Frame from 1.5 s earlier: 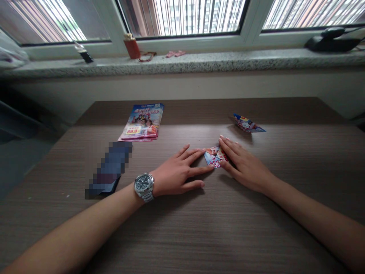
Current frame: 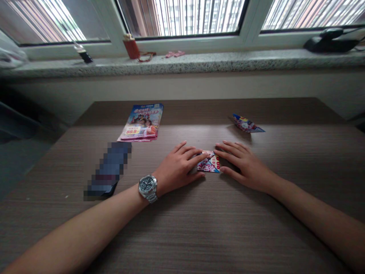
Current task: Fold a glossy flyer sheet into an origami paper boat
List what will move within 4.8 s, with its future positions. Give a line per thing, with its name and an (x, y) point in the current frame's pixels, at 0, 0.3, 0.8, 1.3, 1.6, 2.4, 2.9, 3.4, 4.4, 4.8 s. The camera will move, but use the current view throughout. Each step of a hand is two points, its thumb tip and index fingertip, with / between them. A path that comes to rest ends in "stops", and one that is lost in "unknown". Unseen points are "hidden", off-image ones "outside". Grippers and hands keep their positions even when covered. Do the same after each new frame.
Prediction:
folded colorful glossy flyer: (209, 162) (209, 164) (213, 163) (212, 158) (213, 155) (211, 158) (206, 154) (208, 157) (209, 161) (210, 164)
left hand: (204, 174)/(211, 155) (204, 171)/(209, 159) (205, 170)/(213, 161) (202, 164)/(208, 150) (203, 168)/(212, 155) (207, 178)/(215, 163) (204, 168)/(205, 152) (198, 163)/(206, 153) (204, 169)/(209, 164) (205, 173)/(209, 167)
right hand: (223, 169)/(213, 153) (223, 168)/(214, 155) (224, 166)/(214, 162) (225, 163)/(219, 158) (226, 160)/(220, 145) (221, 165)/(212, 153) (223, 172)/(213, 163) (223, 172)/(211, 164) (223, 173)/(211, 167) (223, 174)/(212, 171)

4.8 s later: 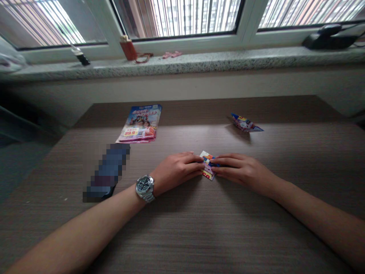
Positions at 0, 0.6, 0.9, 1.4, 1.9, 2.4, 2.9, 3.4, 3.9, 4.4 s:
left hand: (202, 174)/(207, 167) (202, 176)/(206, 169) (203, 172)/(203, 168) (202, 168)/(201, 166) (201, 164)/(200, 163) (201, 162)/(206, 153) (201, 162)/(208, 159) (202, 163)/(207, 157) (204, 165)/(207, 159) (202, 166)/(208, 159)
right hand: (221, 175)/(210, 171) (221, 174)/(211, 172) (220, 174)/(213, 172) (218, 168)/(214, 167) (219, 163)/(214, 158) (218, 162)/(209, 157) (218, 165)/(206, 156) (216, 165)/(207, 162) (214, 166)/(209, 155) (215, 167)/(209, 151)

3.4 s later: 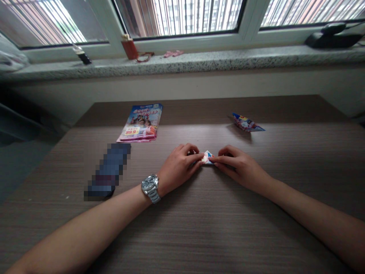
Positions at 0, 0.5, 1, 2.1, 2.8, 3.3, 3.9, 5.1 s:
folded colorful glossy flyer: (208, 158) (210, 161) (210, 161) (215, 163) (214, 163) (213, 165) (214, 167) (213, 168)
right hand: (217, 164)/(208, 161) (215, 166)/(210, 154) (216, 166)/(210, 150) (219, 161)/(217, 162) (219, 162)/(216, 161) (219, 163)/(217, 160) (217, 164)/(215, 167) (217, 166)/(214, 168)

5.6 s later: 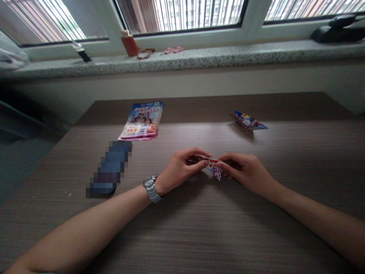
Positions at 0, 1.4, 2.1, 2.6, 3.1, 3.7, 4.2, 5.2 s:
folded colorful glossy flyer: (215, 167) (213, 162) (216, 162) (217, 163) (220, 163) (216, 158) (212, 167) (207, 160)
left hand: (210, 164)/(211, 159) (209, 160)/(208, 157) (213, 163)/(211, 159) (213, 165)/(209, 162) (214, 167)/(210, 164) (210, 162)/(206, 162) (211, 164)/(212, 160) (205, 156)/(201, 155)
right hand: (218, 166)/(215, 167) (215, 169)/(214, 167) (214, 172)/(213, 174) (215, 170)/(215, 172) (215, 170)/(215, 172) (217, 164)/(216, 166) (215, 173)/(216, 175) (222, 156)/(220, 168)

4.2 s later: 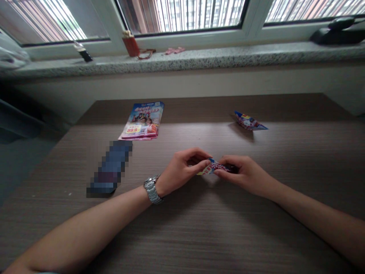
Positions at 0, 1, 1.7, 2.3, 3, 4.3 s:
folded colorful glossy flyer: (212, 167) (208, 160) (207, 160) (203, 157) (209, 151) (207, 152)
left hand: (212, 164)/(212, 160) (206, 156)/(201, 155) (205, 156)/(202, 155) (202, 156)/(201, 154) (205, 169)/(211, 156) (201, 182)/(211, 161)
right hand: (216, 173)/(216, 175) (223, 157)/(220, 169) (222, 157)/(221, 162) (219, 172)/(206, 159) (223, 164)/(214, 150) (221, 169)/(212, 149)

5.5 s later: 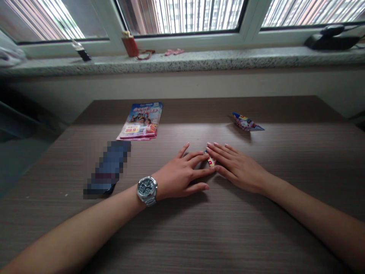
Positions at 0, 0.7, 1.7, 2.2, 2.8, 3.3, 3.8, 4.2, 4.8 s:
left hand: (208, 188)/(219, 170) (207, 187)/(218, 170) (207, 185)/(216, 170) (207, 177)/(212, 157) (206, 170)/(209, 158) (205, 167)/(208, 161) (206, 166)/(208, 161) (206, 165)/(207, 162) (204, 161)/(206, 157)
right hand: (214, 170)/(205, 150) (214, 169)/(205, 150) (220, 162)/(215, 143) (221, 163)/(214, 146) (219, 164)/(210, 157) (217, 165)/(209, 161) (216, 165)/(209, 162) (217, 163)/(210, 159) (218, 170)/(205, 158)

